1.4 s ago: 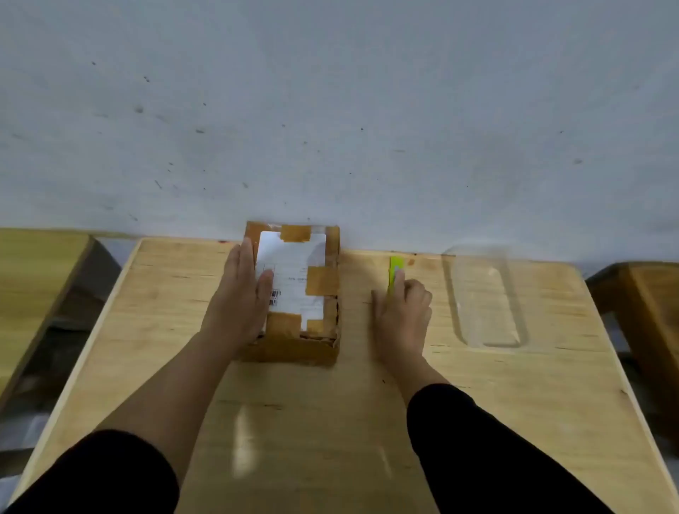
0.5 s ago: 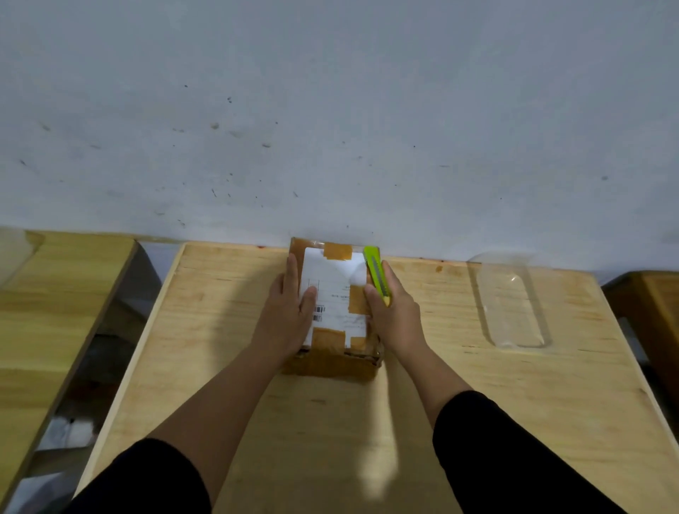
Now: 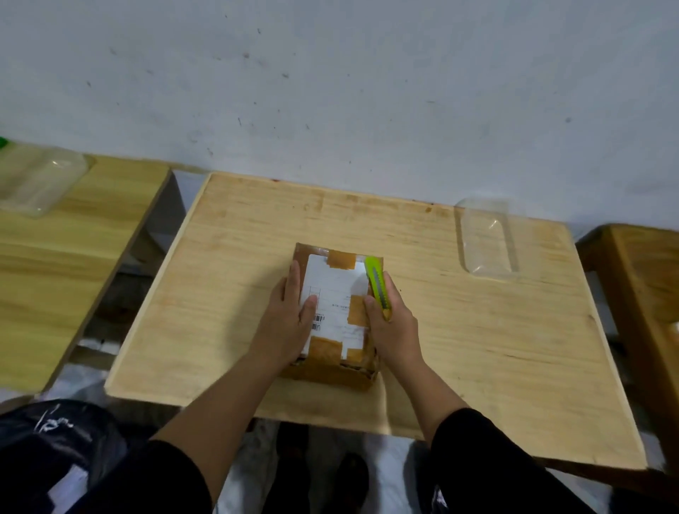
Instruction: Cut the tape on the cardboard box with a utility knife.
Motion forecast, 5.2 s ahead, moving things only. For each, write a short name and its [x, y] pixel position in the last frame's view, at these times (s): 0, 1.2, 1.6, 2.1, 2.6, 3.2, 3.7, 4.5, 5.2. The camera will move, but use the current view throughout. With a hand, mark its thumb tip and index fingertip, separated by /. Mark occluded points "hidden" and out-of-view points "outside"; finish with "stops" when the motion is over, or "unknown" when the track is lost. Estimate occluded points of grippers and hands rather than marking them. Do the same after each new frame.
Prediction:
yellow-green utility knife: [378, 285] [375, 274] [371, 249] [362, 242] [379, 247] [409, 267] [406, 329] [402, 326] [403, 358]
left hand: [314, 292]/[292, 256] [315, 283]/[293, 248] [317, 279]/[296, 245] [316, 281]/[298, 247] [317, 280]/[297, 246] [319, 280]/[297, 248] [312, 298]/[292, 266] stops
right hand: [369, 292]/[383, 264] [382, 280]/[375, 259] [378, 248]/[363, 238] [372, 239]/[355, 234] [389, 243]/[370, 239] [419, 276]/[408, 252] [414, 338]/[405, 311] [409, 336]/[404, 310] [410, 366]/[396, 338]

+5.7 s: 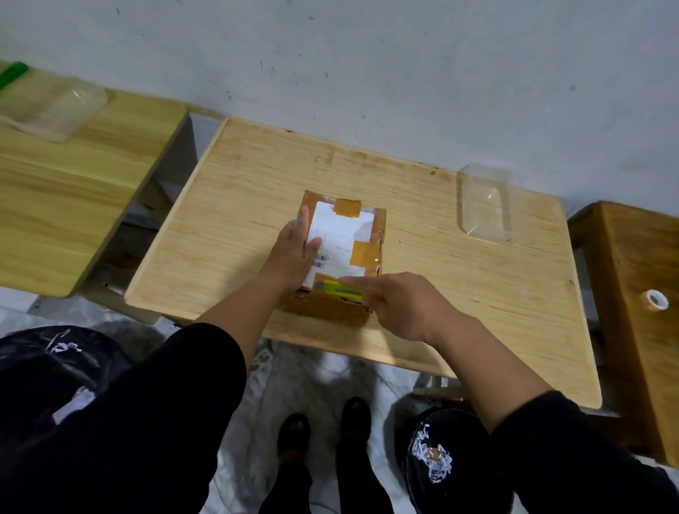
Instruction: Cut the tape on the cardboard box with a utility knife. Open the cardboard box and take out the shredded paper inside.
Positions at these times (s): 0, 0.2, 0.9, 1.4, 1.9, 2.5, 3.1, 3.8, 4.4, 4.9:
brown cardboard box: [339, 254] [339, 255] [338, 257] [339, 254] [337, 256] [335, 257] [331, 260] [332, 261] [350, 243] [357, 241]
yellow-green utility knife: [346, 290] [347, 286] [375, 290] [378, 254] [382, 265] [406, 251] [433, 187] stops
left hand: [317, 235]/[300, 205] [316, 236]/[299, 206] [316, 236]/[300, 202] [317, 236]/[302, 201] [317, 236]/[302, 202] [318, 235]/[303, 201] [318, 236]/[304, 203] [328, 241]/[309, 202] [314, 222]/[294, 185] [336, 267]/[311, 214]
right hand: [368, 292]/[340, 273] [366, 288]/[335, 271] [394, 288]/[363, 275] [376, 253]/[375, 232] [384, 278]/[387, 243] [403, 262]/[413, 239] [428, 191]/[437, 189] [372, 208]/[372, 198] [400, 248]/[409, 245] [379, 274]/[411, 251]

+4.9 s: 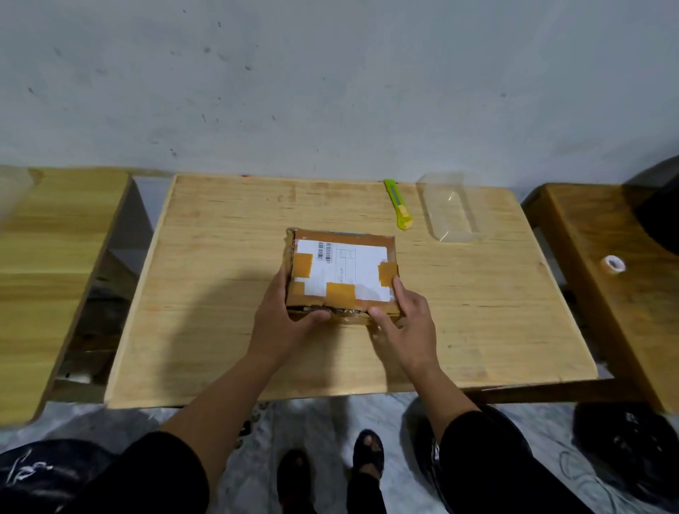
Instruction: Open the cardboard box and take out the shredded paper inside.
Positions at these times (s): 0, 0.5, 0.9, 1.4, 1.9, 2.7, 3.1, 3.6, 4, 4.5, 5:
bunch of white shredded paper: hidden [344, 281] [344, 281] [344, 281] [366, 254] [343, 253] [341, 257] [339, 258] [343, 255] [344, 239] [351, 229]
left hand: [331, 310]/[292, 261] [329, 308]/[292, 260] [330, 312]/[285, 260] [323, 287]/[291, 259] [343, 280]/[320, 241] [342, 305]/[328, 237] [338, 302]/[329, 238] [336, 286]/[333, 247] [331, 280]/[332, 233] [341, 285]/[331, 230] [344, 281]/[341, 217]
right hand: [374, 306]/[398, 274] [381, 295]/[390, 276] [399, 252]/[419, 219] [371, 234]/[384, 235] [349, 292]/[361, 236] [333, 303]/[353, 233] [337, 310]/[346, 237] [331, 297]/[345, 237] [333, 295]/[346, 236] [336, 285]/[346, 220] [339, 284]/[355, 210]

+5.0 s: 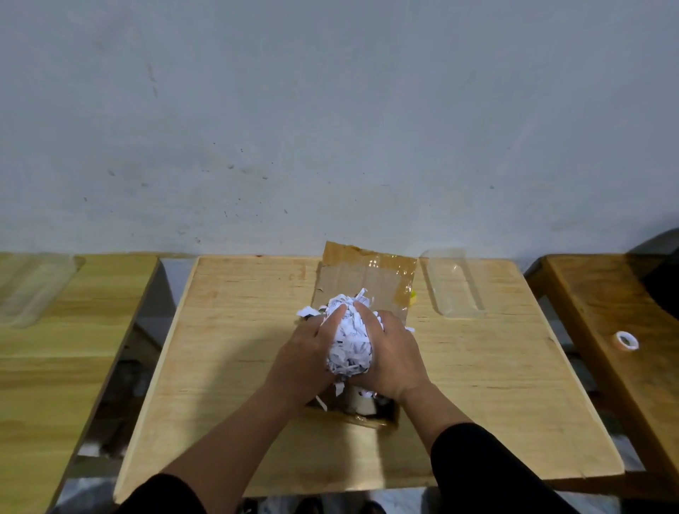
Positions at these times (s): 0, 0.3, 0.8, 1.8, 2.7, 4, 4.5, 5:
brown cardboard box: [359, 341] [359, 341] [359, 341] [359, 341] [359, 341] [359, 341] [355, 356] [374, 325]
bunch of white shredded paper: [348, 336] [388, 314] [481, 330] [512, 374] [482, 363] [498, 362] stops
left hand: [347, 370]/[343, 308] [387, 340]/[381, 274] [478, 355]/[475, 284] [509, 409]/[505, 351] [479, 381]/[466, 333] [463, 375]/[438, 337] [416, 417]/[399, 375] [379, 379]/[376, 377]
right hand: [342, 373]/[357, 299] [381, 353]/[400, 274] [476, 364]/[488, 285] [513, 398]/[525, 340] [486, 390]/[488, 329] [481, 365]/[459, 328] [429, 377]/[412, 359] [441, 361]/[433, 358]

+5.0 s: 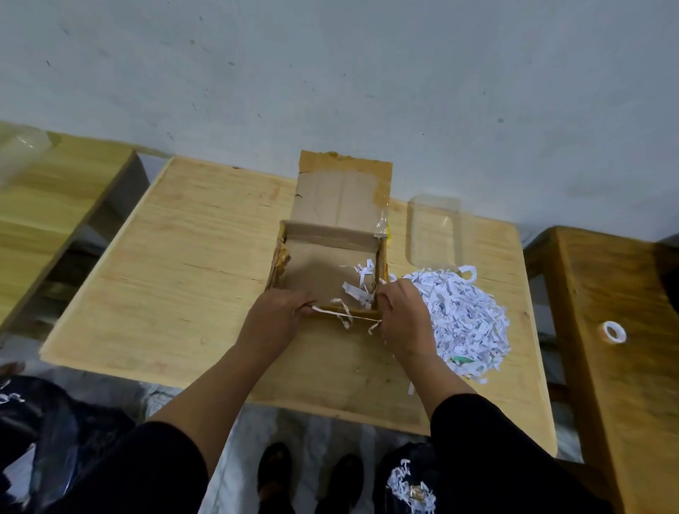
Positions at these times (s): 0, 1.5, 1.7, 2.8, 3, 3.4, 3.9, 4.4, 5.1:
left hand: [312, 307]/[313, 305] [310, 311]/[314, 304] [309, 309]/[314, 300] [293, 310]/[308, 297] [305, 306]/[305, 291] [321, 293]/[314, 267] [305, 273]/[309, 251] [292, 268]/[278, 225] [289, 264]/[280, 226]
right hand: [386, 305]/[379, 301] [404, 310]/[393, 300] [381, 318]/[376, 306] [413, 298]/[413, 294] [395, 293]/[414, 261] [351, 297]/[350, 251] [337, 284]/[339, 266] [348, 278]/[337, 272] [372, 248]/[376, 247]

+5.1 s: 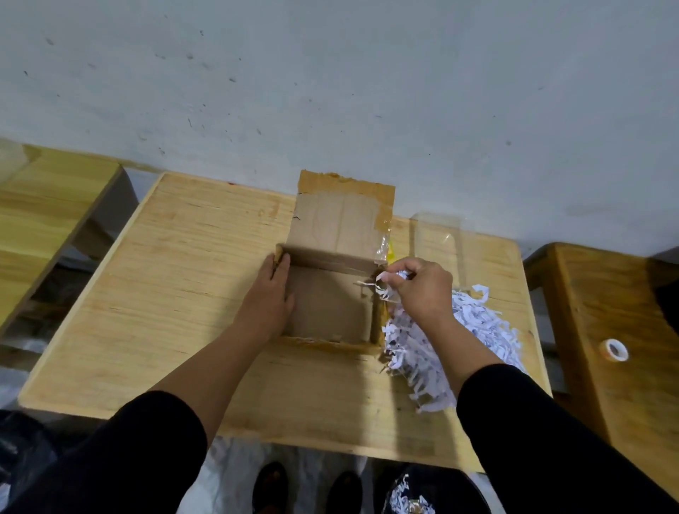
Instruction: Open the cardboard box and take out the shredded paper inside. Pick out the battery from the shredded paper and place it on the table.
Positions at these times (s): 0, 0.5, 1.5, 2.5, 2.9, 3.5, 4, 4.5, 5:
brown cardboard box: [333, 279] [327, 278] [324, 268] stops
bunch of white shredded paper: [454, 341] [439, 348] [425, 343] [425, 346] [420, 337] [421, 343] [410, 333] [401, 324] [408, 320]
left hand: [293, 290]/[283, 249] [398, 311]/[399, 278] [415, 346]/[413, 316] [464, 366]/[456, 318] [409, 326]/[420, 299] [474, 372]/[483, 315] [428, 315]/[422, 289] [445, 337]/[440, 315] [460, 350]/[465, 341]
right hand: [382, 273]/[386, 272] [446, 317]/[449, 301] [474, 343]/[474, 319] [459, 357]/[461, 314] [503, 328]/[493, 322] [488, 334]/[495, 304] [500, 340]/[513, 306] [489, 352]/[476, 337] [472, 346]/[449, 330]

